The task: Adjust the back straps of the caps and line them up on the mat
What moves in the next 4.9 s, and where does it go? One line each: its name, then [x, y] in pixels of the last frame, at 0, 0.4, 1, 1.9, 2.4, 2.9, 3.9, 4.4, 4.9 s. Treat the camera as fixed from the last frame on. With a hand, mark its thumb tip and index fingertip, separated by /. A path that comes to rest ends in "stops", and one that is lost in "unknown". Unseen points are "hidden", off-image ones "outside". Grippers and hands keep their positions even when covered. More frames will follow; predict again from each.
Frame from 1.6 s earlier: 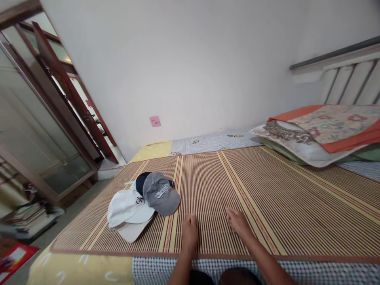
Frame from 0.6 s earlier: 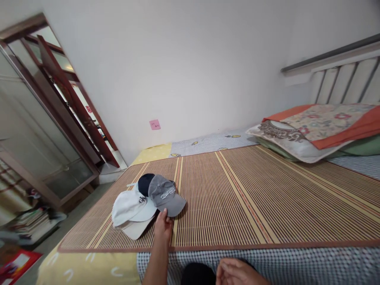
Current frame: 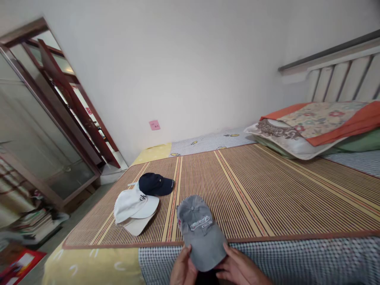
gray baseball cap: [199, 231] [202, 243] [211, 257] [208, 207] [207, 194] [208, 198] [205, 201] [207, 200] [205, 201]
left hand: [191, 243]/[193, 233] [189, 244]/[193, 235] [195, 256]/[200, 250] [189, 196]/[193, 193] [195, 189]/[197, 188] [194, 189]/[194, 189] [190, 193]/[189, 190] [191, 187]/[191, 187] [190, 191]/[190, 191]
right hand: [224, 239]/[214, 249] [224, 247]/[215, 251] [228, 244]/[218, 243] [218, 189]/[210, 190] [214, 180]/[209, 180] [215, 182]/[212, 184] [212, 187]/[212, 187] stops

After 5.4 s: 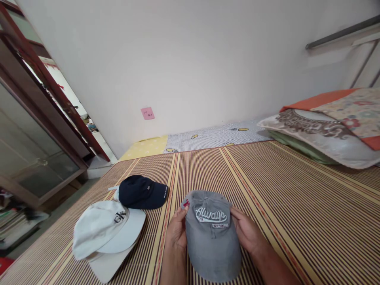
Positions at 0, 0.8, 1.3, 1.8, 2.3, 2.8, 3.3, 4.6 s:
gray baseball cap: [212, 232] [210, 208] [214, 215] [219, 224] [224, 236] [223, 236] [217, 230] [218, 231]
left hand: [190, 206]/[189, 204] [182, 200]/[185, 195] [197, 223]/[201, 216] [203, 217]/[200, 220] [205, 233]/[203, 228] [200, 222]/[202, 217] [200, 211]/[201, 216] [200, 211]/[199, 214]
right hand: [225, 207]/[222, 201] [228, 201]/[226, 195] [238, 218]/[233, 222] [231, 219]/[233, 223] [232, 234]/[229, 228] [221, 223]/[217, 215] [214, 197]/[215, 201] [204, 205]/[209, 212]

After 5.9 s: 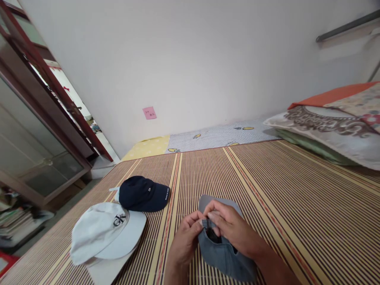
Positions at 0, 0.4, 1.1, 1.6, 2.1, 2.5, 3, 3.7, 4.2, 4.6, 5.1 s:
gray baseball cap: [223, 244] [224, 241] [226, 242] [227, 244] [225, 240] [231, 244] [230, 243] [230, 245] [232, 248] [234, 250] [232, 245]
left hand: [205, 219]/[205, 226] [202, 217]/[203, 225] [205, 220]/[205, 225] [209, 228]/[208, 232] [202, 221]/[205, 228] [208, 228]/[211, 231] [209, 229]/[211, 233] [212, 227]/[210, 232] [215, 226]/[214, 231] [226, 232]/[224, 237] [221, 231]/[216, 232]
right hand: [207, 212]/[206, 220] [215, 218]/[210, 219] [215, 223]/[216, 226] [212, 224]/[212, 226] [228, 228]/[226, 227] [228, 231]/[223, 230] [224, 227]/[227, 232] [217, 227]/[224, 233] [214, 225]/[212, 227] [214, 224]/[216, 229] [223, 214]/[225, 218]

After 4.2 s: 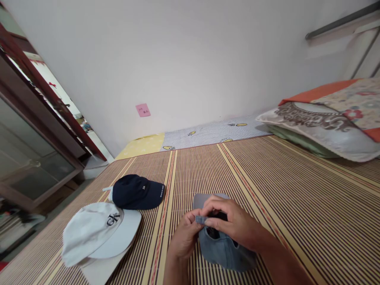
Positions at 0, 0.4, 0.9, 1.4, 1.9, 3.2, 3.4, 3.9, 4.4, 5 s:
left hand: [207, 220]/[207, 225] [217, 225]/[216, 230] [213, 225]/[209, 226] [215, 221]/[210, 217] [217, 221]/[213, 221] [215, 217]/[212, 220] [216, 220]/[214, 221] [214, 221]/[214, 221] [217, 222]/[214, 222] [215, 220]/[214, 222]
right hand: [206, 219]/[204, 222] [205, 218]/[208, 223] [214, 209]/[217, 211] [216, 210]/[218, 214] [217, 210]/[218, 214] [220, 211]/[219, 212] [218, 215]/[219, 216] [218, 211]/[215, 212] [215, 220]/[218, 218] [218, 211]/[212, 211]

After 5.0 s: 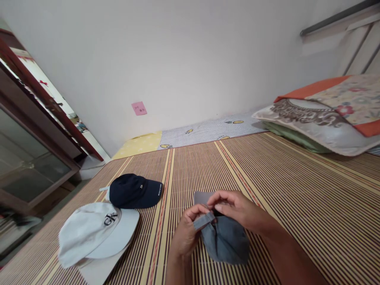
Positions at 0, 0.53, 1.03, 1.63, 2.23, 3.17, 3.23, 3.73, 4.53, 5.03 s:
gray baseball cap: [223, 232] [220, 230] [223, 233] [224, 231] [217, 228] [222, 230] [222, 229] [219, 226] [220, 225] [220, 229]
left hand: [211, 216]/[211, 219] [201, 209]/[205, 211] [205, 217]/[201, 215] [203, 213]/[198, 216] [199, 219]/[202, 213] [197, 223]/[194, 223] [197, 223]/[196, 223] [195, 219]/[198, 218] [197, 218]/[196, 220] [195, 213]/[195, 214]
right hand: [215, 207]/[209, 208] [218, 221]/[218, 221] [216, 225]/[209, 213] [213, 219]/[207, 213] [221, 214]/[226, 220] [227, 215]/[227, 214] [228, 211]/[226, 212] [228, 203]/[226, 208] [226, 205]/[221, 206] [214, 228]/[211, 222]

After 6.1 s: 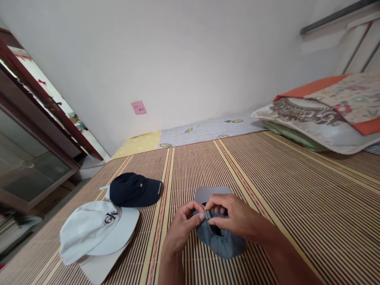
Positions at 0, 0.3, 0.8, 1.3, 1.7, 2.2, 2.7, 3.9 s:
left hand: [206, 213]/[203, 217] [207, 213]/[202, 218] [205, 211]/[200, 216] [201, 210]/[198, 212] [200, 212]/[196, 213] [201, 209]/[197, 211] [200, 208]/[200, 211] [204, 208]/[201, 209]
right hand: [213, 221]/[209, 219] [215, 220]/[208, 219] [213, 219]/[209, 218] [210, 217]/[207, 217] [209, 218]/[204, 216] [209, 216]/[207, 215] [207, 215]/[201, 214] [210, 212]/[209, 213]

